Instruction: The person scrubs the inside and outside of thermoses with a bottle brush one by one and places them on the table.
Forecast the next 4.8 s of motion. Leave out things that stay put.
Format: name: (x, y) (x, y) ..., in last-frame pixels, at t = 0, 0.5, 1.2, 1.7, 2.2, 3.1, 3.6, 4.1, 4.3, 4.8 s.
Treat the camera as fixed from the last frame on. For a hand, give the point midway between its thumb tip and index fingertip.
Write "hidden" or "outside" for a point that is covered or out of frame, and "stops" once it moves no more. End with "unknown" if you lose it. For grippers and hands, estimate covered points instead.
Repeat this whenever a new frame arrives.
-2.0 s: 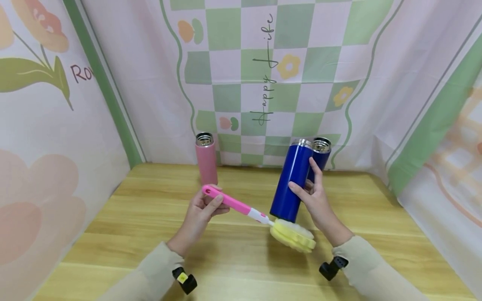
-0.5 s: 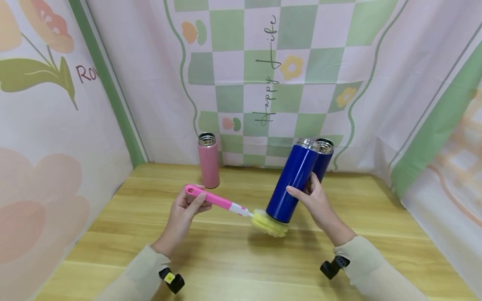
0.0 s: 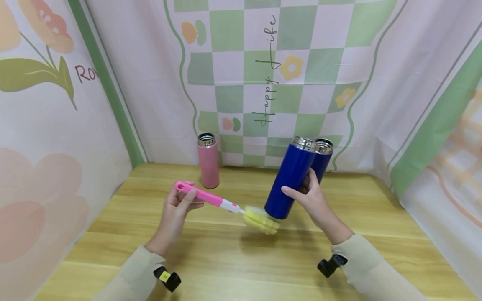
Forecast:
pink-handled sponge bottle brush: (227, 206) (219, 199) (212, 198) (213, 198) (215, 199) (215, 201) (210, 198) (203, 197) (201, 197) (189, 198)
dark blue thermos: (290, 179) (286, 174) (275, 166) (271, 166) (267, 164) stops
left hand: (204, 187) (195, 181) (190, 178) (191, 179) (194, 179) (195, 180) (189, 178) (182, 178) (180, 178) (166, 179)
right hand: (304, 174) (295, 173) (286, 167) (281, 166) (278, 164) (276, 165) (281, 180) (266, 185) (256, 182) (238, 169)

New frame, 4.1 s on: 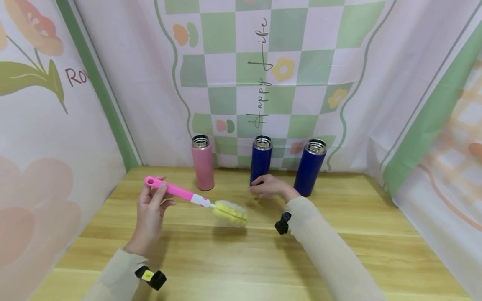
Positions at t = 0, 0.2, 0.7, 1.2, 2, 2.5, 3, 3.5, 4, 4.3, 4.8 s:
pink-handled sponge bottle brush: (197, 199) (195, 199) (183, 200) (171, 201) (163, 202) (161, 203) (159, 199) (158, 193) (158, 188) (160, 186) (167, 180)
pink thermos: (203, 163) (203, 163) (203, 163) (203, 163) (203, 163) (205, 165) (212, 167) (226, 172) (241, 184) (252, 190) (260, 195)
left hand: (175, 180) (174, 180) (159, 182) (147, 181) (138, 183) (134, 184) (132, 180) (128, 176) (124, 174) (126, 173) (134, 169)
right hand: (261, 186) (250, 183) (233, 170) (221, 164) (212, 161) (213, 164) (221, 164) (234, 168) (248, 182) (258, 188) (268, 196)

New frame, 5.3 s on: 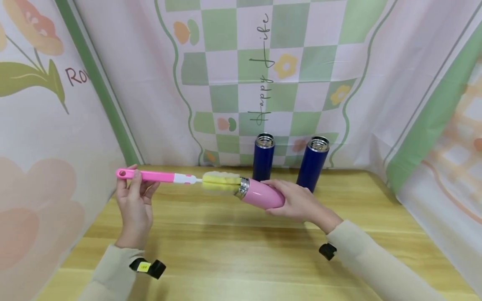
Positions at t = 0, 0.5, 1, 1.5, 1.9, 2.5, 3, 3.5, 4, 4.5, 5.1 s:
pink-handled sponge bottle brush: (180, 178) (183, 181) (189, 183) (195, 185) (203, 187) (229, 195) (226, 192) (216, 190) (208, 185) (202, 183) (201, 186)
pink thermos: (267, 196) (266, 197) (264, 198) (260, 200) (260, 200) (251, 202) (256, 201) (258, 202) (263, 202) (269, 203) (269, 204)
left hand: (148, 167) (153, 168) (162, 170) (168, 170) (177, 171) (207, 179) (203, 176) (193, 172) (181, 166) (175, 165) (174, 169)
right hand: (273, 197) (272, 197) (271, 198) (268, 200) (267, 201) (258, 203) (263, 202) (266, 203) (270, 203) (276, 204) (277, 205)

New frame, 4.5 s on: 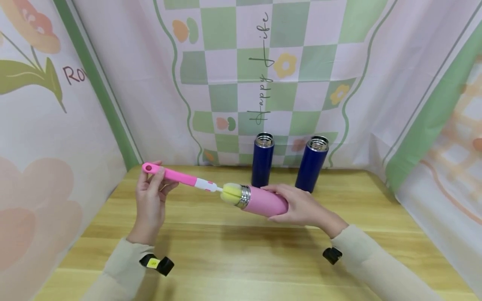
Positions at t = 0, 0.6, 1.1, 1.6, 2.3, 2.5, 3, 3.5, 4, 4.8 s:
pink-handled sponge bottle brush: (201, 183) (200, 186) (204, 190) (213, 192) (234, 198) (232, 195) (217, 189) (208, 183) (194, 179) (182, 177)
pink thermos: (268, 203) (268, 204) (268, 207) (265, 207) (257, 204) (258, 204) (262, 206) (269, 205) (270, 202) (273, 200)
left hand: (174, 165) (173, 169) (177, 174) (189, 176) (213, 181) (209, 177) (192, 169) (181, 164) (162, 160) (147, 159)
right hand: (275, 204) (277, 205) (275, 208) (273, 208) (264, 205) (265, 205) (269, 207) (274, 205) (275, 200) (280, 201)

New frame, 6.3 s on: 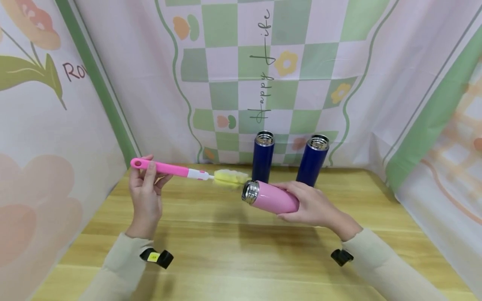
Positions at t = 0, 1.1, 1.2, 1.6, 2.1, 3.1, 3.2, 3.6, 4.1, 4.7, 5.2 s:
pink-handled sponge bottle brush: (194, 174) (195, 179) (197, 175) (194, 169) (194, 175) (194, 178) (193, 177) (194, 174) (198, 169) (204, 175) (211, 187)
pink thermos: (276, 199) (279, 198) (275, 199) (273, 202) (275, 200) (282, 201) (282, 201) (284, 200) (281, 197) (278, 188) (281, 185)
left hand: (163, 159) (162, 159) (162, 159) (161, 158) (163, 160) (163, 162) (162, 162) (160, 162) (162, 162) (172, 166) (179, 173)
right hand: (285, 202) (286, 200) (285, 201) (282, 204) (284, 202) (286, 195) (286, 195) (289, 191) (289, 185) (288, 179) (294, 171)

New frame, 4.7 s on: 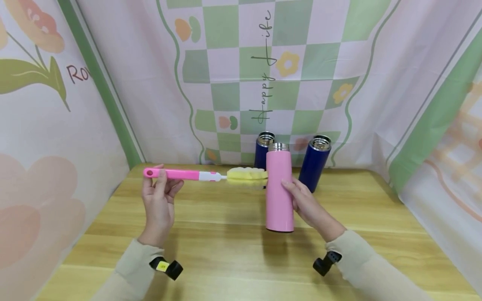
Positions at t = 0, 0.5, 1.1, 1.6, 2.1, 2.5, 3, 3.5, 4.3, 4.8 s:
pink-handled sponge bottle brush: (206, 176) (213, 188) (212, 191) (216, 200) (216, 193) (214, 182) (201, 162) (200, 161) (212, 172) (213, 190)
left hand: (173, 167) (181, 173) (180, 177) (186, 180) (186, 175) (183, 165) (168, 158) (167, 159) (178, 166) (181, 173)
right hand: (290, 179) (296, 172) (296, 171) (299, 168) (298, 172) (296, 174) (288, 181) (289, 177) (297, 171) (299, 168)

